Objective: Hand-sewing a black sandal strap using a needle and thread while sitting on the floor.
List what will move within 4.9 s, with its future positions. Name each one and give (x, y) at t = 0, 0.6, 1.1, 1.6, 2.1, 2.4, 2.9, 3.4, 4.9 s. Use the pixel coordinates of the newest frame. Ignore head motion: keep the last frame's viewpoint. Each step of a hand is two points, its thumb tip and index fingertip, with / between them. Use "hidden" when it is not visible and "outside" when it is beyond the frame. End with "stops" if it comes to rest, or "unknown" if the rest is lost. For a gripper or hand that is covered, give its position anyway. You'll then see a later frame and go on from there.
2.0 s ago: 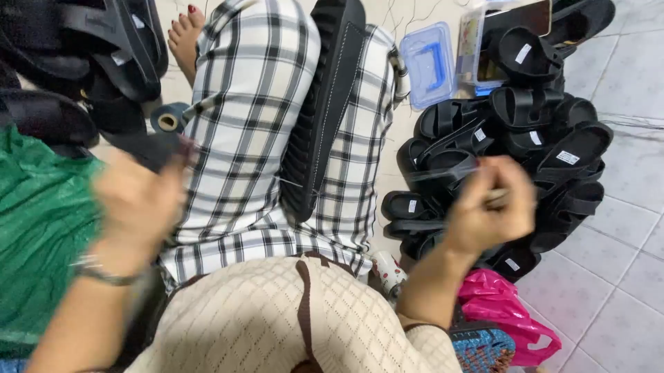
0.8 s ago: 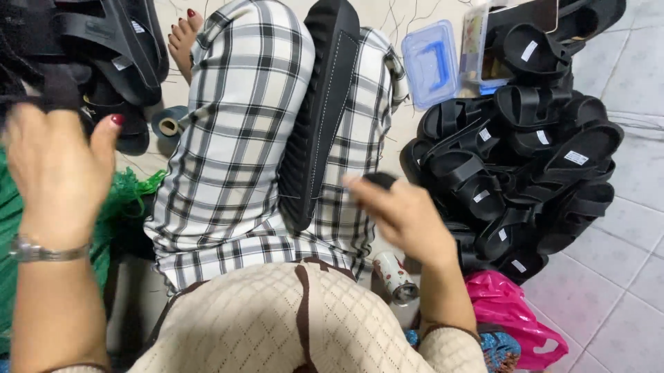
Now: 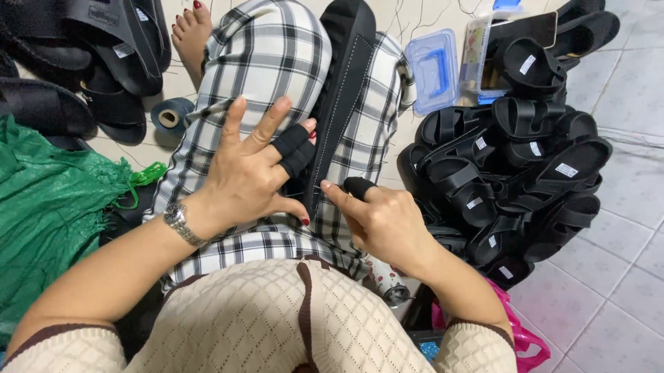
black sandal with white stitching: (334, 114) (334, 114) (334, 114) (334, 114) (334, 114) (334, 114) (334, 114) (334, 114) (317, 122)
wooden-handled sewing awl: (348, 195) (345, 198) (339, 195) (334, 197) (360, 213) (391, 214) (361, 228) (478, 220) (312, 197)
thin sewing thread: (295, 194) (295, 194) (298, 189) (299, 187) (293, 189) (319, 196) (322, 196) (296, 185) hidden
left hand: (310, 224)/(306, 145) (306, 226)/(304, 145) (286, 230)/(279, 216) (306, 222)/(286, 211) (306, 228)/(283, 162) (312, 219)/(302, 172) (317, 222)/(310, 168) (208, 167)/(208, 149) (302, 234)/(284, 186)
right hand: (351, 211)/(327, 183) (340, 209)/(337, 188) (342, 206)/(350, 202) (333, 203)/(323, 190) (339, 211)/(332, 198) (362, 226)/(364, 228) (356, 230)/(358, 223) (482, 179)/(475, 176) (290, 191)/(329, 120)

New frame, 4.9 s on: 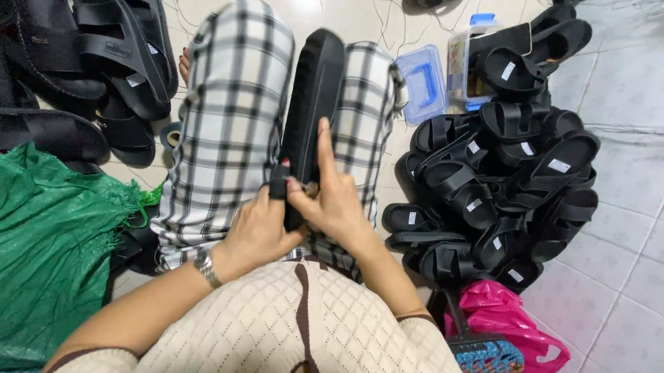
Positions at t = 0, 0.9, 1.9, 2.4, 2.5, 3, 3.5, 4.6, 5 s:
black sandal with white stitching: (311, 124) (313, 151) stops
wooden-handled sewing awl: (310, 190) (401, 186) (336, 218) (328, 224) (324, 222) (319, 217) (326, 230) (482, 212) (348, 232)
right hand: (289, 185)/(321, 118) (409, 183)/(403, 160) (336, 228)/(313, 212) (334, 241)/(310, 213) (332, 239)/(307, 213) (324, 224)/(321, 215) (335, 235)/(306, 217) (462, 182)/(464, 174) (327, 226)/(327, 223)

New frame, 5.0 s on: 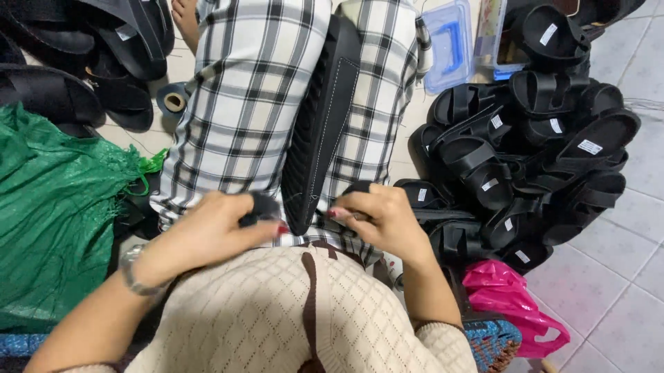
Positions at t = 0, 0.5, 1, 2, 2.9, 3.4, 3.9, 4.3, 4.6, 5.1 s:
wooden-handled sewing awl: (358, 216) (350, 180) (349, 193) (333, 193) (392, 224) (385, 217) (487, 195) (361, 208) (376, 181) (414, 181)
thin sewing thread: (299, 196) (311, 197) (294, 191) (291, 190) (294, 185) (296, 186) (290, 179) (300, 186) (314, 188) (296, 184)
left hand: (284, 230)/(263, 229) (283, 238)/(252, 248) (245, 174)/(200, 79) (302, 218)/(294, 148) (304, 215)/(288, 167) (309, 217)/(297, 155) (180, 159)/(179, 139) (277, 213)/(271, 191) (295, 202)/(276, 173) (153, 163)/(141, 182)
right hand: (336, 209)/(335, 204) (320, 167)/(323, 174) (349, 206)/(326, 186) (326, 204)/(321, 181) (386, 229)/(361, 201) (356, 234)/(351, 231) (476, 168)/(469, 154) (341, 205)/(338, 188) (351, 187)/(348, 192) (396, 166)/(389, 141)

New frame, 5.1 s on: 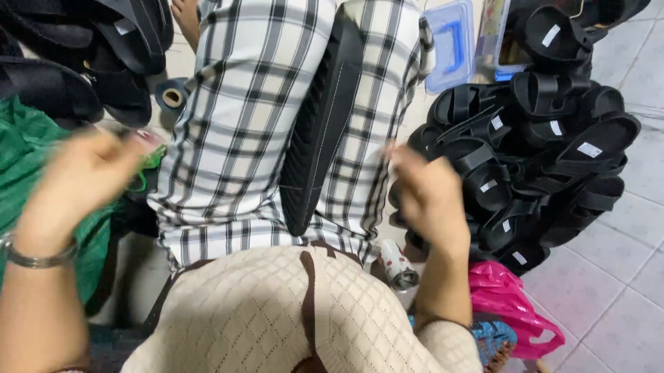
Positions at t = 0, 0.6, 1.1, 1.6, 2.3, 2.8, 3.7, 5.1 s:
wooden-handled sewing awl: (413, 186) (353, 187) (338, 187) (331, 188) (357, 200) (333, 204) (373, 179) (344, 191)
thin sewing thread: (296, 188) (291, 187) (291, 185) (301, 185) (296, 179) (299, 183) (315, 190) (288, 192)
left hand: (153, 163)/(141, 182) (299, 226)/(315, 125) (302, 222)/(299, 136) (291, 200)/(292, 182) (304, 223)/(290, 157) (274, 186)/(270, 165) (297, 208)/(263, 202) (278, 222)/(275, 118)
right hand: (396, 171)/(390, 147) (356, 206)/(326, 178) (335, 198)/(319, 174) (333, 194)/(329, 185) (331, 208)/(331, 204) (353, 186)/(337, 179) (343, 177)/(344, 182) (343, 209)/(319, 185)

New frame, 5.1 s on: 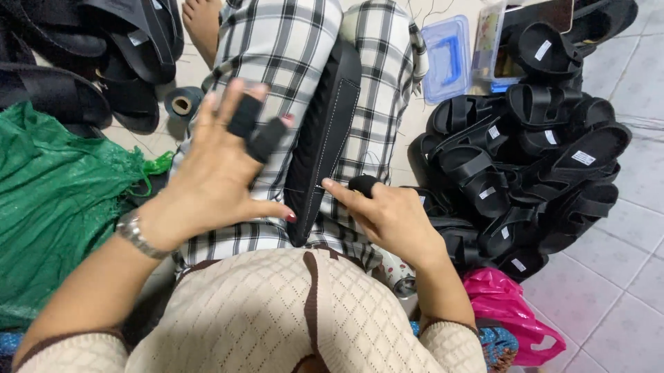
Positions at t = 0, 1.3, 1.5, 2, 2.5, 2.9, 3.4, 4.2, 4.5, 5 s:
wooden-handled sewing awl: (351, 191) (334, 192) (333, 192) (365, 217) (337, 217) (418, 200) (374, 185) (361, 189) (360, 193) (345, 188)
thin sewing thread: (298, 191) (303, 193) (303, 194) (301, 186) (310, 192) (303, 183) (322, 195) (304, 186) (302, 186) (305, 194)
left hand: (287, 220)/(286, 120) (287, 209)/(294, 197) (308, 216)/(300, 198) (310, 228)/(293, 158) (297, 196)/(298, 178) (241, 172)/(214, 169) (298, 216)/(269, 213) (297, 220)/(306, 114) (311, 226)/(323, 130) (296, 209)/(280, 196)
right hand: (349, 209)/(327, 184) (336, 201)/(334, 194) (337, 202)/(330, 191) (348, 220)/(344, 209) (351, 214)/(339, 196) (423, 192)/(419, 156) (345, 184)/(343, 190) (363, 204)/(337, 181) (363, 212)/(335, 178) (347, 194)/(346, 188)

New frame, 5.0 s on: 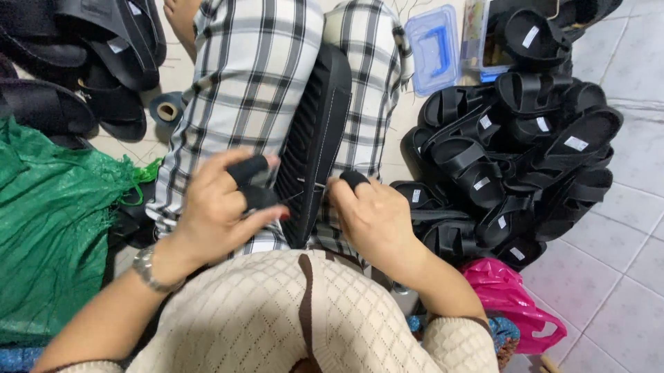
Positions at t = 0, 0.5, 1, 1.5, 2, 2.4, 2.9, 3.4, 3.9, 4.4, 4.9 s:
wooden-handled sewing awl: (334, 188) (332, 197) (331, 196) (361, 203) (328, 206) (407, 189) (370, 179) (360, 190) (353, 183) (335, 182) (328, 185)
thin sewing thread: (293, 196) (295, 189) (297, 184) (290, 177) (298, 184) (291, 175) (312, 193) (285, 185) (288, 184) (286, 184) (298, 182)
left hand: (285, 211)/(268, 200) (305, 220)/(291, 203) (309, 215)/(293, 195) (291, 217)/(273, 154) (283, 189)/(284, 171) (232, 180)/(213, 169) (295, 211)/(266, 204) (142, 113)/(99, 106) (299, 222)/(310, 117) (301, 214)/(292, 134) (295, 206)/(291, 182)
right hand: (336, 194)/(335, 188) (334, 198)/(320, 185) (333, 200)/(313, 182) (334, 204)/(335, 195) (343, 188)/(332, 182) (394, 170)/(393, 151) (341, 172)/(338, 178) (360, 193)/(341, 171) (354, 201)/(326, 174) (324, 192)/(318, 171) (331, 193)/(328, 186)

